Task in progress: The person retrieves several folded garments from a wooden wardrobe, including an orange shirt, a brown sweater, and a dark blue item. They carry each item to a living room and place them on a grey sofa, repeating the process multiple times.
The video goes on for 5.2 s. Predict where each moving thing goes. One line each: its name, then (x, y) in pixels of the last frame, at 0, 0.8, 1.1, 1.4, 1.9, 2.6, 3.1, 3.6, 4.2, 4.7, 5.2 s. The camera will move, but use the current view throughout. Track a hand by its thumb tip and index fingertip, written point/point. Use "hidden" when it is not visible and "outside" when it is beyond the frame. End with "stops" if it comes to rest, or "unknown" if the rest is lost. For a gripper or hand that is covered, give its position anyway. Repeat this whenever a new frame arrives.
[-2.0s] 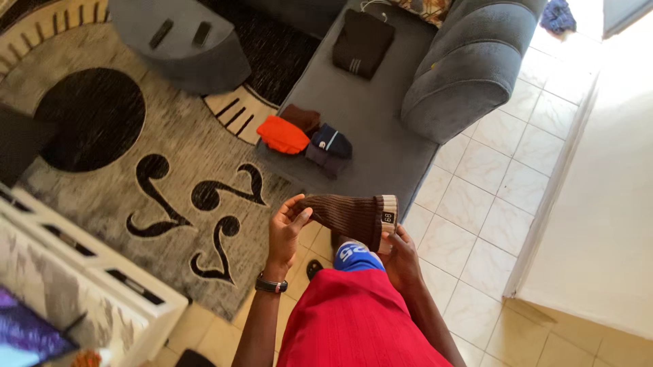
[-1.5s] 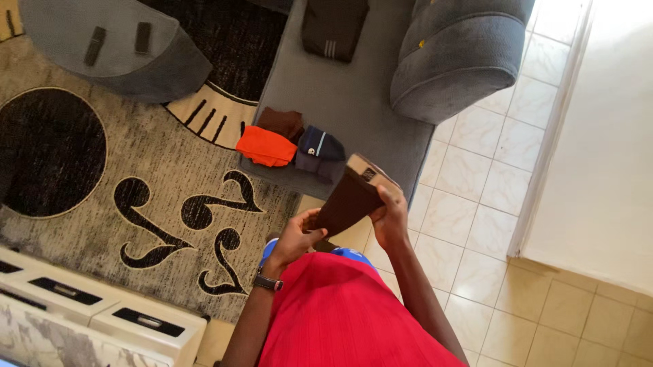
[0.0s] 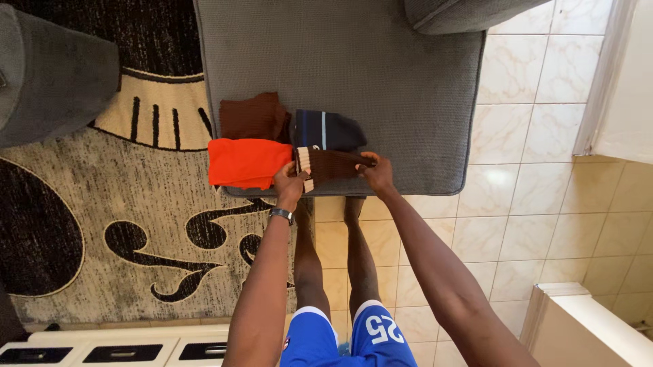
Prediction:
left hand: (309, 170)/(299, 162) (342, 214)/(337, 194) (368, 284)/(379, 242) (384, 287)/(402, 255) (534, 356)/(542, 336) outside outside outside outside outside outside
right hand: (358, 166)/(363, 156) (352, 228)/(352, 200) (353, 314)/(330, 268) (372, 333)/(360, 286) outside outside outside outside outside outside outside

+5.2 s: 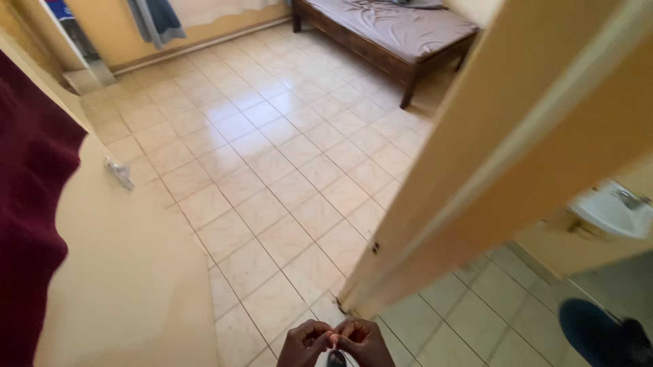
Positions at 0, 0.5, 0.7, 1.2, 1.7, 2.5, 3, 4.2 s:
left hand: (329, 331)/(329, 333) (294, 199)/(294, 203) (276, 158)/(277, 162) (274, 113)/(274, 120) (297, 38)/(303, 42) (398, 8)/(401, 12) (432, 19)/(437, 19) (517, 9)/(518, 13)
right hand: (334, 336)/(339, 339) (302, 207)/(303, 211) (285, 170)/(286, 175) (283, 111)/(285, 120) (318, 31)/(324, 30) (406, 14)/(406, 17) outside/(438, 3) (524, 22)/(524, 26)

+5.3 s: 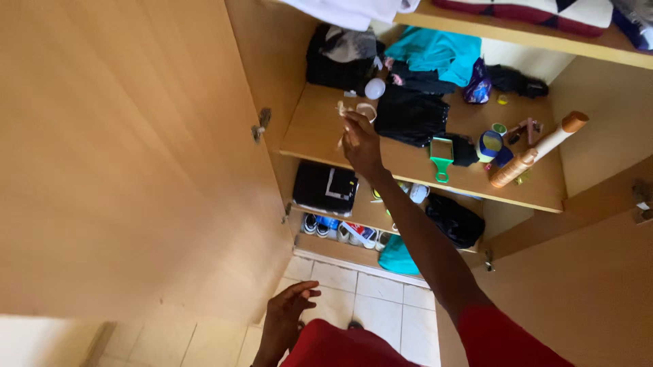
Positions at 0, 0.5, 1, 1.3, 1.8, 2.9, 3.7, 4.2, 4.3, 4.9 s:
white shoelace: (342, 114) (326, 270) (384, 295) (395, 303) (400, 300) (384, 266) (396, 299) (384, 319) (378, 318) (408, 307)
left hand: (307, 290)/(314, 284) (316, 276)/(319, 263) (374, 306)/(386, 287) (389, 298)/(396, 293) (397, 304)/(404, 300) (303, 228)/(310, 223) (257, 179)/(260, 188) (295, 192)/(296, 191) (314, 206)/(315, 205) (385, 284)/(388, 281)
right hand: (341, 138)/(344, 120) (329, 280)/(330, 267) (383, 303)/(387, 292) (413, 307)/(413, 297) (415, 307)/(412, 296) (473, 320)/(475, 315) outside outside outside (439, 311)/(418, 288)

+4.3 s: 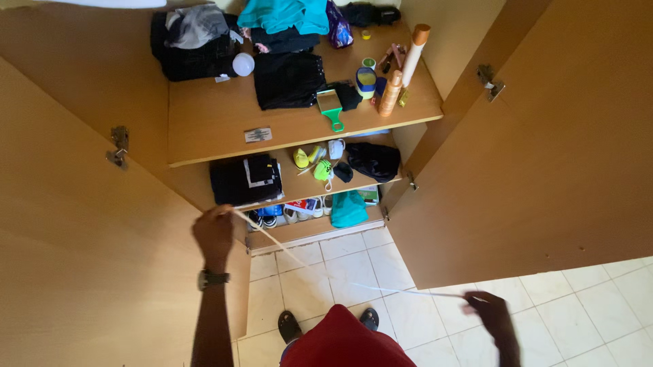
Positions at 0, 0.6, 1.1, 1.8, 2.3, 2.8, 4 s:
white shoelace: (337, 279) (353, 259) (356, 270) (353, 260) (349, 259) (343, 261) (340, 261)
left hand: (230, 210)/(231, 208) (325, 249)/(328, 244) (327, 257)/(327, 251) (331, 256)/(334, 252) (332, 253)/(338, 250) (333, 261)/(338, 257) (333, 262)/(339, 257)
right hand: (466, 293)/(462, 290) (373, 250)/(351, 239) (357, 275)/(346, 262) (359, 266)/(349, 262) (350, 267)/(342, 255) (353, 263)/(346, 255) (349, 268)/(345, 275)

